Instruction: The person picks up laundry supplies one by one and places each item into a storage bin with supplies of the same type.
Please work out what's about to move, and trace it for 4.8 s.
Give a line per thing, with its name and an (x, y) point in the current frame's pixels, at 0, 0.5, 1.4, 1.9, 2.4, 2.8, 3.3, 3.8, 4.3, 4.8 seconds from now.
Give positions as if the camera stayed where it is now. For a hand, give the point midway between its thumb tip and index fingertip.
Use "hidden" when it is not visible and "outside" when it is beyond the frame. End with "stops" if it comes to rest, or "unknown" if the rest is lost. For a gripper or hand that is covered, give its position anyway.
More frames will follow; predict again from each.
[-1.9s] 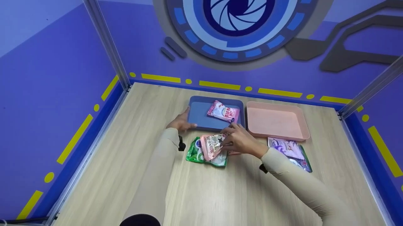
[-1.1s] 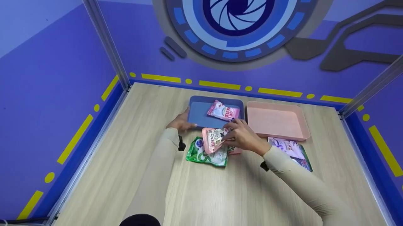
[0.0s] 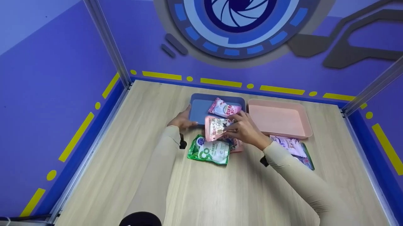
pink floral detergent pouch: (220, 127) (221, 122) (220, 112) (219, 109) (219, 109) (219, 109) (218, 111) (217, 113) (218, 114) (218, 116)
right hand: (226, 135) (227, 130) (225, 121) (224, 118) (224, 117) (223, 118) (221, 118) (221, 120) stops

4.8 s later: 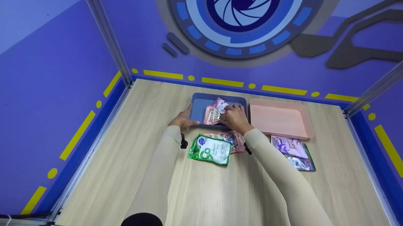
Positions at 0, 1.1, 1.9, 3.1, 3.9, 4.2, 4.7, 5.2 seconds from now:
right hand: (221, 122) (223, 124) (224, 125) (221, 122) (222, 125) (222, 127) (221, 131) (221, 135)

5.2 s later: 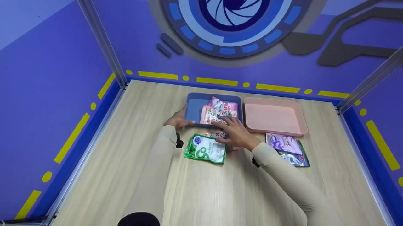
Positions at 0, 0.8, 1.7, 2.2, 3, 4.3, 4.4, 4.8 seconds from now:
right hand: (216, 134) (214, 140) (211, 147) (210, 150) (208, 155) stops

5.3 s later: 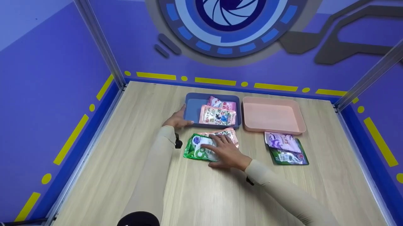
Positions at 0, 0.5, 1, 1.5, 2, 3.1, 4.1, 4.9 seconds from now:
green and white detergent pouch: (205, 148) (205, 148) (205, 148) (205, 148) (206, 147) (207, 146) (210, 145) (213, 144)
right hand: (207, 157) (207, 157) (207, 157) (207, 156) (207, 154) (209, 154) (213, 153) (218, 151)

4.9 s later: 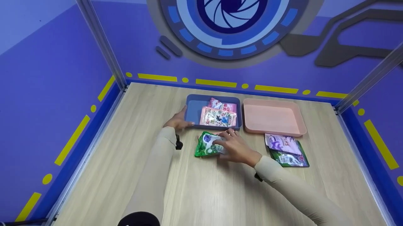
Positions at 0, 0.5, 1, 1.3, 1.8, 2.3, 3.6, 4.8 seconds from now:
green and white detergent pouch: (214, 145) (215, 142) (216, 140) (216, 137) (217, 131) (218, 127) (216, 118) (212, 110)
right hand: (218, 152) (219, 149) (218, 147) (220, 144) (222, 138) (222, 134) (221, 126) (217, 117)

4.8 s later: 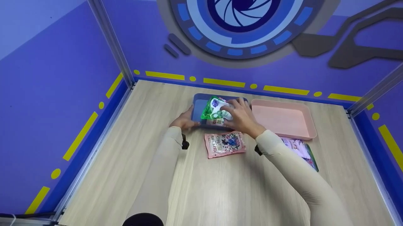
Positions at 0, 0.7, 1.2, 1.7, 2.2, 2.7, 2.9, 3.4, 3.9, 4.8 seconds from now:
green and white detergent pouch: (219, 110) (218, 107) (217, 105) (215, 104) (213, 103) (212, 104) (212, 104) (210, 106) stops
right hand: (224, 118) (222, 115) (221, 112) (218, 111) (215, 110) (214, 111) (212, 111) stops

